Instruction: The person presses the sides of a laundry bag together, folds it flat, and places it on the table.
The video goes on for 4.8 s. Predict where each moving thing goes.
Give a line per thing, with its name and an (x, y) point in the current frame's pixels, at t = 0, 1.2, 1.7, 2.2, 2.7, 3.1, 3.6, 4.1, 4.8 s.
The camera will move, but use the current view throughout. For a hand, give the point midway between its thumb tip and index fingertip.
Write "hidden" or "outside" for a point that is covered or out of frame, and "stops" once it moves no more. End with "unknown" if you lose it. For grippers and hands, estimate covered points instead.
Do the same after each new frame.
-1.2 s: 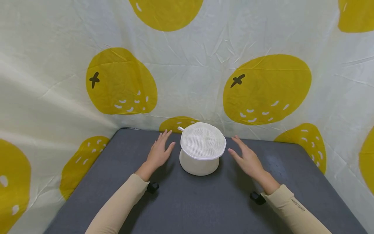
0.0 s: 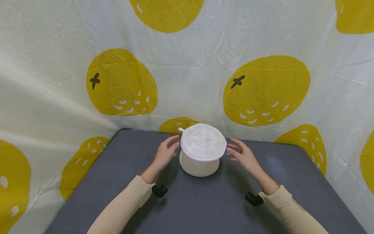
left hand: (182, 140) (188, 140) (188, 141) (187, 142) (187, 143) (187, 144) (188, 144) (187, 145) (188, 147)
right hand: (233, 144) (228, 146) (227, 146) (226, 147) (225, 148) (224, 149) (224, 150) (223, 151) (222, 153)

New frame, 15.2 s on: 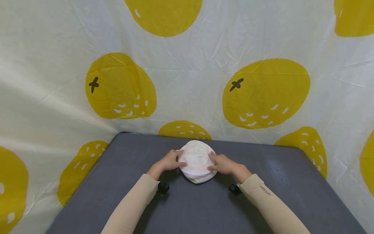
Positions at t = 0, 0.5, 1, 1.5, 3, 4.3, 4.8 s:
left hand: (188, 158) (193, 159) (197, 160) (198, 162) stops
right hand: (212, 162) (208, 161) (205, 160) (203, 162) (201, 161) unknown

